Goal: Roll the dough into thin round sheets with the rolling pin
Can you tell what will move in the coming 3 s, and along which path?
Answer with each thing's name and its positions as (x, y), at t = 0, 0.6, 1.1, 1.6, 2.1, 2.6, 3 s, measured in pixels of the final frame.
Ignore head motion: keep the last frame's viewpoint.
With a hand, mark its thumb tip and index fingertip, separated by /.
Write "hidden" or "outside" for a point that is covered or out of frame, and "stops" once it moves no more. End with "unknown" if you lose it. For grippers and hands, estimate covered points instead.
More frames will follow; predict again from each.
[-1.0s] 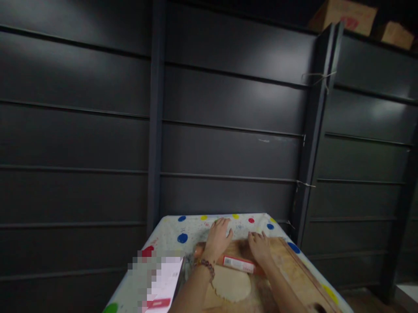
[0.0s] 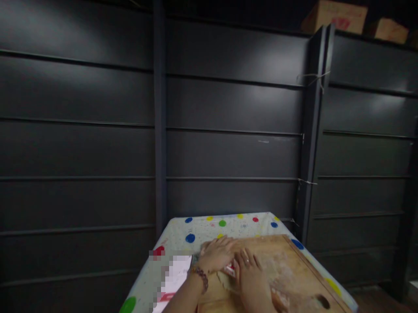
wooden rolling pin with red label: (235, 274) (232, 281) (235, 294) (240, 282) (281, 242) stops
flat round dough sheet: (227, 282) (227, 282) (227, 282) (227, 282) (239, 275) stops
right hand: (239, 271)/(231, 259) (225, 281)/(228, 265) (222, 295)/(223, 274) (257, 295)/(252, 277) (284, 250)/(275, 249) (286, 254)/(275, 252) (286, 254)/(274, 253)

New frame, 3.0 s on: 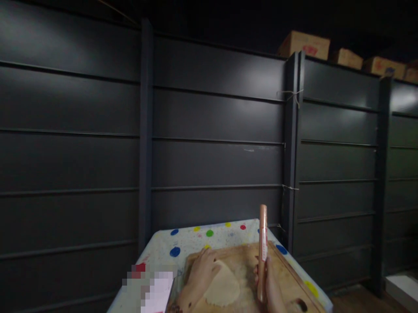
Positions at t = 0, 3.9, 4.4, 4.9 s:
wooden rolling pin with red label: (263, 253) (233, 273) stops
right hand: (268, 262)/(258, 261) (234, 253)/(231, 256) (224, 263)/(218, 254) (224, 261)/(220, 255)

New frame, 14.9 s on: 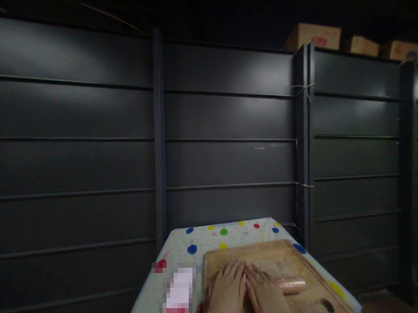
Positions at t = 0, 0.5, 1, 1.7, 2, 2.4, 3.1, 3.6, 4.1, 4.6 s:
wooden rolling pin with red label: (258, 288) (257, 284) (259, 285) (260, 294) (256, 279) (254, 281) (258, 284) (254, 276) (258, 287) (251, 277)
left hand: (240, 283)/(244, 267) (238, 273)/(243, 260) (239, 264)/(237, 252) (233, 281)/(239, 263) (233, 258)/(237, 248) (237, 276)/(239, 261) (244, 287)/(246, 274) (238, 270)/(243, 259) (249, 290)/(249, 275) (239, 264)/(243, 250)
right hand: (251, 287)/(242, 272) (250, 278)/(240, 265) (252, 277)/(242, 267) (250, 290)/(242, 277) (247, 264)/(239, 255) (248, 273)/(238, 264) (270, 268)/(260, 259) (265, 256)/(257, 251) (274, 274)/(264, 264) (266, 258)/(261, 255)

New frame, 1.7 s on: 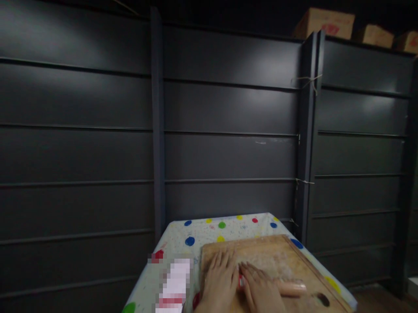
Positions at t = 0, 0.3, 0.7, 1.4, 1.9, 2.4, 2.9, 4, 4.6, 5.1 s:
wooden rolling pin with red label: (256, 286) (253, 272) (250, 274) (254, 277) (250, 269) (254, 280) (247, 270) (249, 273) (246, 270) (250, 276)
left hand: (229, 274)/(236, 256) (230, 251)/(234, 241) (234, 268)/(236, 254) (240, 279)/(242, 267) (235, 263)/(240, 252) (245, 283)/(246, 268) (236, 257)/(241, 243) (235, 265)/(237, 247) (238, 251)/(238, 239) (241, 269)/(239, 247)
right hand: (246, 283)/(238, 269) (243, 257)/(236, 249) (245, 267)/(235, 257) (267, 262)/(257, 253) (262, 250)/(254, 245) (270, 268)/(261, 258) (263, 252)/(258, 248) (262, 259)/(253, 254) (259, 253)/(252, 248) (266, 265)/(256, 260)

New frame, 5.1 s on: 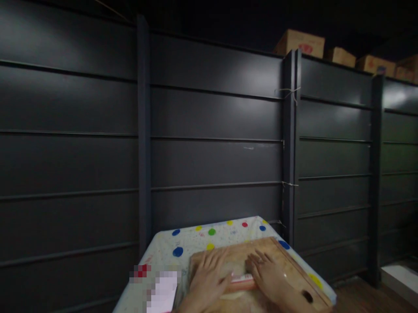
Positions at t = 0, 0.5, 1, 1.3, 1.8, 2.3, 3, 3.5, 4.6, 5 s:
wooden rolling pin with red label: (240, 283) (238, 276) (238, 278) (240, 291) (236, 272) (233, 266) (238, 282) (235, 270) (230, 262) (234, 266)
left hand: (230, 276)/(229, 254) (230, 258)/(228, 244) (229, 261)/(224, 245) (228, 293)/(228, 264) (227, 255)/(225, 241) (220, 237)/(218, 230) (221, 283)/(224, 258) (224, 253)/(222, 242) (217, 230)/(215, 232) (220, 245)/(218, 243)

